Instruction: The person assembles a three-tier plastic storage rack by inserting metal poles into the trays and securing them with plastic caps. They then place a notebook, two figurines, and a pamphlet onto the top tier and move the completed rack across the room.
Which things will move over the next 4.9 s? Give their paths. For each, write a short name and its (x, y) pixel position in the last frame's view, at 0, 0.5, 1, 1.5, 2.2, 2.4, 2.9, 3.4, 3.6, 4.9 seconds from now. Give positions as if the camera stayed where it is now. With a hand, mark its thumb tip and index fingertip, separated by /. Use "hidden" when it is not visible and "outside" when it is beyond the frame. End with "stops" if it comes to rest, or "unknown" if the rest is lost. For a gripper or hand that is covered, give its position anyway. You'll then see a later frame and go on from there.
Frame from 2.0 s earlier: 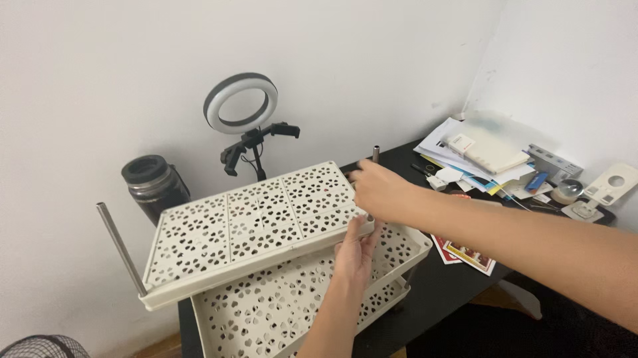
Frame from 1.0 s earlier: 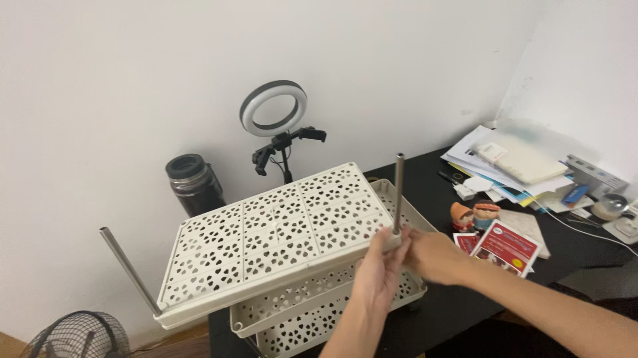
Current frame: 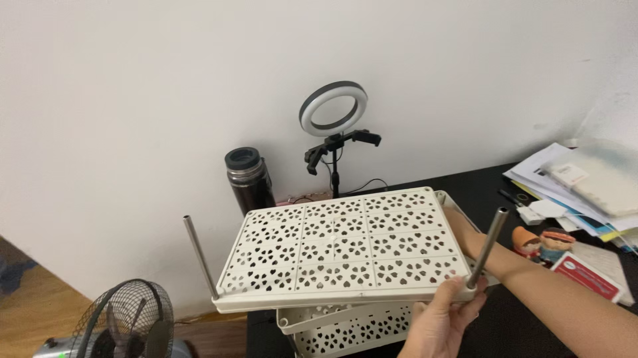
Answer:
cream perforated plastic tray: (337, 247) (339, 239) (338, 238) (339, 234) (341, 236) (344, 236) (352, 231) (368, 232) (374, 235) (379, 241)
metal pole: hidden hidden hidden (459, 197) (456, 196) (461, 198) (470, 200) (490, 202) (496, 202) (503, 208)
metal pole: (486, 249) (490, 241) (489, 240) (486, 229) (480, 216) (487, 219) (497, 222) (526, 231) (538, 237) (551, 240)
metal pole: (201, 258) (198, 254) (199, 255) (199, 253) (211, 237) (214, 240) (220, 222) (237, 233) (238, 233) (246, 257)
left hand: (456, 278)/(455, 274) (458, 270)/(455, 268) (460, 270)/(460, 273) (467, 262)/(466, 267) (451, 255)/(465, 277) (410, 280)/(421, 296) (285, 217)/(289, 210) (296, 220)/(277, 212) (293, 213)/(268, 212) (305, 199)/(297, 191)
right hand: (421, 228)/(421, 202) (412, 230)/(413, 213) (418, 228)/(420, 219) (464, 194)/(467, 218) (441, 225)/(447, 232) (447, 227)/(453, 231) (455, 227)/(461, 234) (475, 231)/(481, 242) (481, 233)/(489, 246) (490, 235)/(502, 242)

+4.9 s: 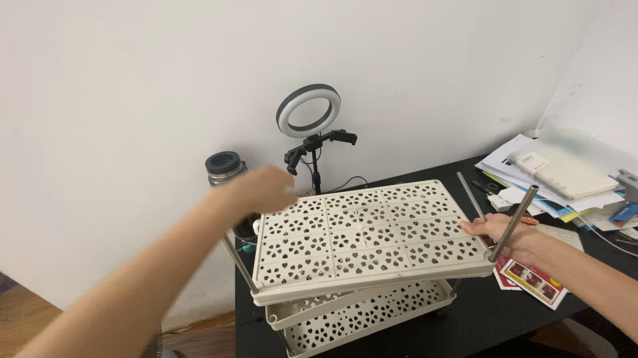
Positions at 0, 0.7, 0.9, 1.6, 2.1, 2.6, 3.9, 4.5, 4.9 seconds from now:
cream perforated plastic tray: (364, 237) (364, 235) (368, 234) (372, 235) (385, 242) (382, 245) (386, 244) (389, 244) (392, 246)
metal pole: (472, 198) (471, 197) (469, 193) (448, 177) (368, 180) (342, 171) (311, 170) stops
metal pole: (513, 224) (518, 227) (524, 223) (525, 224) (525, 252) hidden hidden hidden hidden
metal pole: (239, 261) (237, 252) (249, 252) (268, 252) (278, 263) (282, 267) (290, 273) (292, 272) (295, 275)
left hand: (292, 200)/(284, 193) (271, 219)/(272, 226) (286, 223)/(278, 235) (287, 211)/(265, 212) (290, 204)/(280, 215) (286, 204)/(286, 208) (280, 199)/(289, 200) stops
right hand: (462, 223)/(473, 229) (463, 224)/(470, 234) (467, 223)/(473, 236) (461, 180)/(481, 193) (370, 185)/(364, 184) (335, 187)/(320, 188) (306, 187)/(292, 191) stops

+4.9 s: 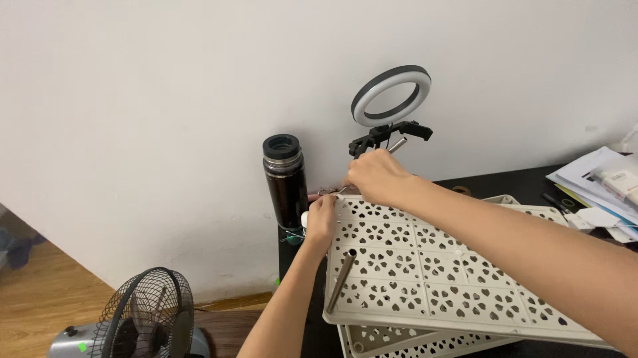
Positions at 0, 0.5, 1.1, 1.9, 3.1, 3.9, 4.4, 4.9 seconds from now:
cream perforated plastic tray: (461, 265) (458, 265) (464, 264) (463, 265) (463, 262) (466, 256) (469, 251) (459, 246)
metal pole: (372, 166) (339, 171) (342, 166) (335, 171) (349, 164) (360, 154) (353, 157) (348, 155)
metal pole: (341, 281) (341, 277) (346, 276) (347, 274) (353, 275) (366, 271) (369, 270) (376, 267)
right hand: (363, 187)/(350, 186) (345, 192)/(350, 191) (343, 191)/(350, 191) (341, 194)/(344, 191) (350, 184)/(355, 182) (347, 179)/(351, 179) (351, 178)/(358, 173) (343, 184)/(344, 172)

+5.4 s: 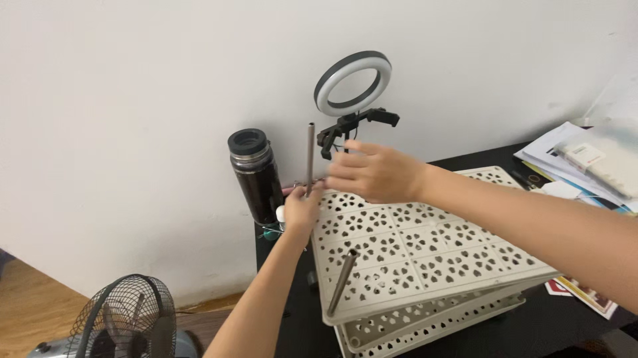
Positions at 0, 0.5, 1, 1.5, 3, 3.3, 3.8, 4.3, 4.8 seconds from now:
cream perforated plastic tray: (429, 244) (427, 244) (445, 285) (437, 287) (408, 271) (405, 276) (409, 272) (394, 279) (400, 276)
metal pole: (310, 159) (288, 157) (306, 180) (303, 186) (266, 188) (260, 197) (272, 182) (267, 212) (266, 198)
metal pole: hidden hidden hidden hidden (469, 185) (497, 194) (538, 233) (522, 233) (517, 230)
metal pole: hidden hidden hidden hidden (632, 289) (626, 300) (631, 278) (600, 289) (592, 297)
metal pole: (342, 283) (327, 296) hidden hidden (261, 339) (258, 336) (252, 330) (232, 346) hidden
left hand: (321, 188)/(317, 194) (308, 189)/(315, 202) (325, 208)/(328, 221) (322, 211)/(326, 224) (295, 209)/(295, 224) (296, 212)/(297, 223) (295, 214)/(304, 213) (297, 166)/(305, 154) (410, 223)/(386, 219)
right hand: (347, 182)/(336, 177) (424, 156)/(420, 158) (412, 223)/(408, 219) (411, 238)/(401, 230) (458, 198)/(465, 189) (470, 198)/(478, 203) (474, 202)/(485, 223) (469, 206)/(474, 223) (473, 203)/(478, 217)

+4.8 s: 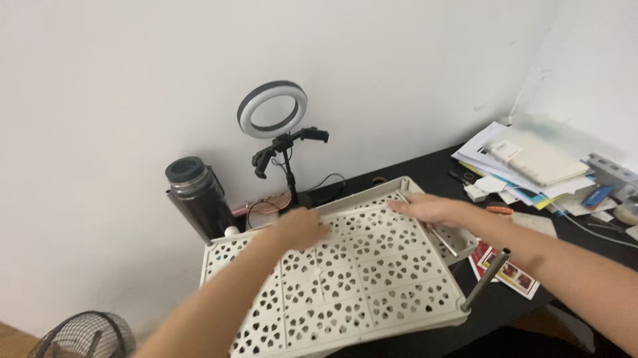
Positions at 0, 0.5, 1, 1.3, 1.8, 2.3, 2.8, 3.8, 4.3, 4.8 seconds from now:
cream perforated plastic tray: (327, 278) (324, 280) (331, 266) (331, 258) (330, 255) (330, 256) stops
metal pole: (189, 219) (190, 216) (200, 221) (201, 222) (200, 220) (199, 221) (198, 215) (193, 217) (197, 218) (197, 206)
metal pole: (429, 225) (430, 231) (422, 208) (428, 193) (424, 188) (434, 166) (413, 164) (418, 165) (422, 164) (427, 165)
metal pole: (485, 279) (493, 285) (510, 283) (505, 287) (500, 280) (501, 283) (497, 282) (495, 307) (504, 303) (503, 294)
left hand: (329, 228)/(313, 227) (392, 218)/(366, 220) (403, 206)/(382, 215) (405, 197)/(380, 213) (402, 195)/(381, 209) (400, 193)/(382, 209) (397, 190)/(383, 209) stops
right hand: (388, 204)/(400, 216) (393, 211)/(401, 221) (415, 208)/(411, 209) (426, 198)/(415, 190) (417, 193)/(418, 190) (421, 192)/(423, 192) (408, 196)/(412, 191) (420, 188)/(421, 184) (418, 190)/(420, 187) (418, 189)/(424, 192)

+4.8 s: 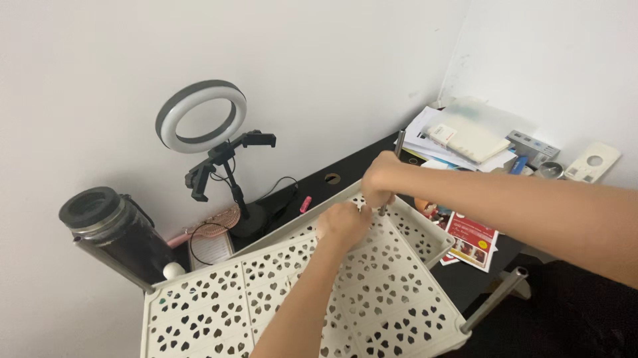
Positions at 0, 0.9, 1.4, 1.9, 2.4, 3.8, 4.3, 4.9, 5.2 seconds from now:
cream perforated plastic tray: (297, 293) (293, 295) (306, 273) (331, 260) (351, 236) (326, 211) (307, 237) (332, 213) (340, 192)
metal pole: (114, 265) (106, 257) (82, 280) outside outside hidden hidden hidden hidden
metal pole: (393, 169) (389, 168) (357, 111) (288, 41) (277, 26) (103, 165) hidden hidden hidden
metal pole: (493, 300) (487, 305) (465, 190) (377, 48) outside outside outside outside hidden
metal pole: hidden hidden hidden hidden hidden outside outside (520, 323) (546, 296)
left hand: (368, 204)/(356, 218) (364, 208)/(351, 219) (353, 162)/(341, 177) (324, 105)/(328, 134) (323, 87)/(335, 108) (203, 89)/(224, 76) (162, 173)/(182, 147) (269, 318)/(280, 295) outside
right hand: (388, 196)/(394, 198) (385, 201)/(391, 194) (411, 173)/(389, 148) (392, 224)/(378, 211) (377, 237)/(363, 227) (367, 228)/(356, 227) (371, 183)/(369, 188) (374, 152)/(393, 163) (386, 122)/(397, 133)

